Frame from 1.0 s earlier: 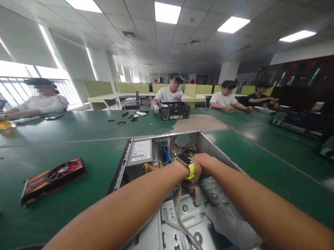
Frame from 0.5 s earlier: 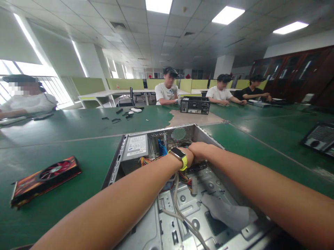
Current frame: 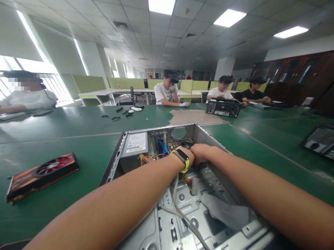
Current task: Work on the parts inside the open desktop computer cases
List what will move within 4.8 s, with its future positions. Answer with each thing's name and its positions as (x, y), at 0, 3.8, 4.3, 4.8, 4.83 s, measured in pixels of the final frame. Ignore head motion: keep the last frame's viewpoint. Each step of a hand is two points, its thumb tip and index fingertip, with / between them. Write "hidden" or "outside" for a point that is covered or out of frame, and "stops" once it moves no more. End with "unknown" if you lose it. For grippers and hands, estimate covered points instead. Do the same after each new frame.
silver-lined open computer case: (180, 191) (180, 191) (180, 191) (178, 138) (172, 128)
left hand: (188, 167)/(189, 163) (96, 246)/(126, 210) unknown
right hand: (201, 167)/(192, 157) (251, 243)/(231, 236) unknown

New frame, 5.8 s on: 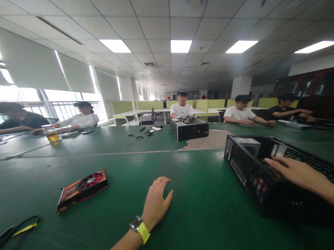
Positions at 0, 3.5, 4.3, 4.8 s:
left hand: (170, 191)/(171, 182) (205, 228)/(210, 222) (245, 249)/outside outside

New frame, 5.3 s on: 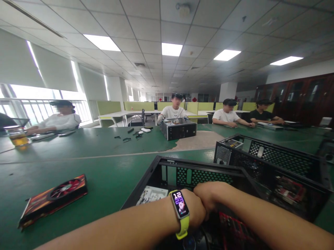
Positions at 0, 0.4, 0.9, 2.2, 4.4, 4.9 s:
red circuit board card: (234, 228) (234, 228) (234, 228) (234, 228) (241, 227) (239, 245)
left hand: (189, 230)/(198, 223) (190, 204)/(193, 204) (189, 201)/(188, 197) (192, 199)/(190, 201) unknown
right hand: (212, 227)/(204, 214) (206, 205)/(202, 200) (213, 208)/(209, 203) (211, 210)/(203, 199) (229, 209)/(226, 211) (222, 228)/(217, 216)

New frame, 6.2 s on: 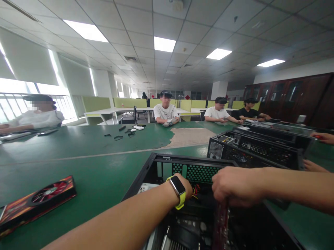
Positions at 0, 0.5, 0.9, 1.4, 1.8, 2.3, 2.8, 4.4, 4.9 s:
black open computer case with white-labelled power supply: (201, 206) (201, 206) (201, 206) (201, 206) (201, 206) (201, 206) (201, 206) hidden (179, 124)
red circuit board card: (222, 222) (235, 233) (235, 233) (235, 233) (235, 233) (235, 233) (235, 233) (235, 233) hidden
bundle of red, yellow and black power wires: (195, 190) (197, 191) (198, 191) (197, 190) (198, 192) (198, 190) (198, 190) (179, 185) hidden
right hand: (232, 205)/(231, 207) (217, 217)/(212, 207) (211, 214)/(209, 208) (222, 209)/(222, 208) (211, 214)/(211, 211) (210, 216)/(209, 207) (210, 215)/(211, 208) unknown

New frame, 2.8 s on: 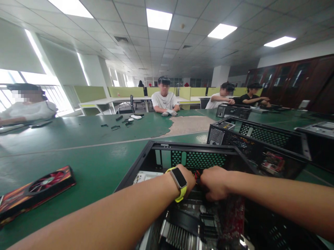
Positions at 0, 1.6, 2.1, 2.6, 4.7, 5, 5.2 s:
black open computer case with white-labelled power supply: (196, 196) hidden (177, 108) stops
black open computer case with mesh panel: (258, 146) (258, 146) (258, 146) (258, 151) (206, 192) stops
bundle of red, yellow and black power wires: (197, 175) (179, 171) hidden hidden hidden hidden hidden

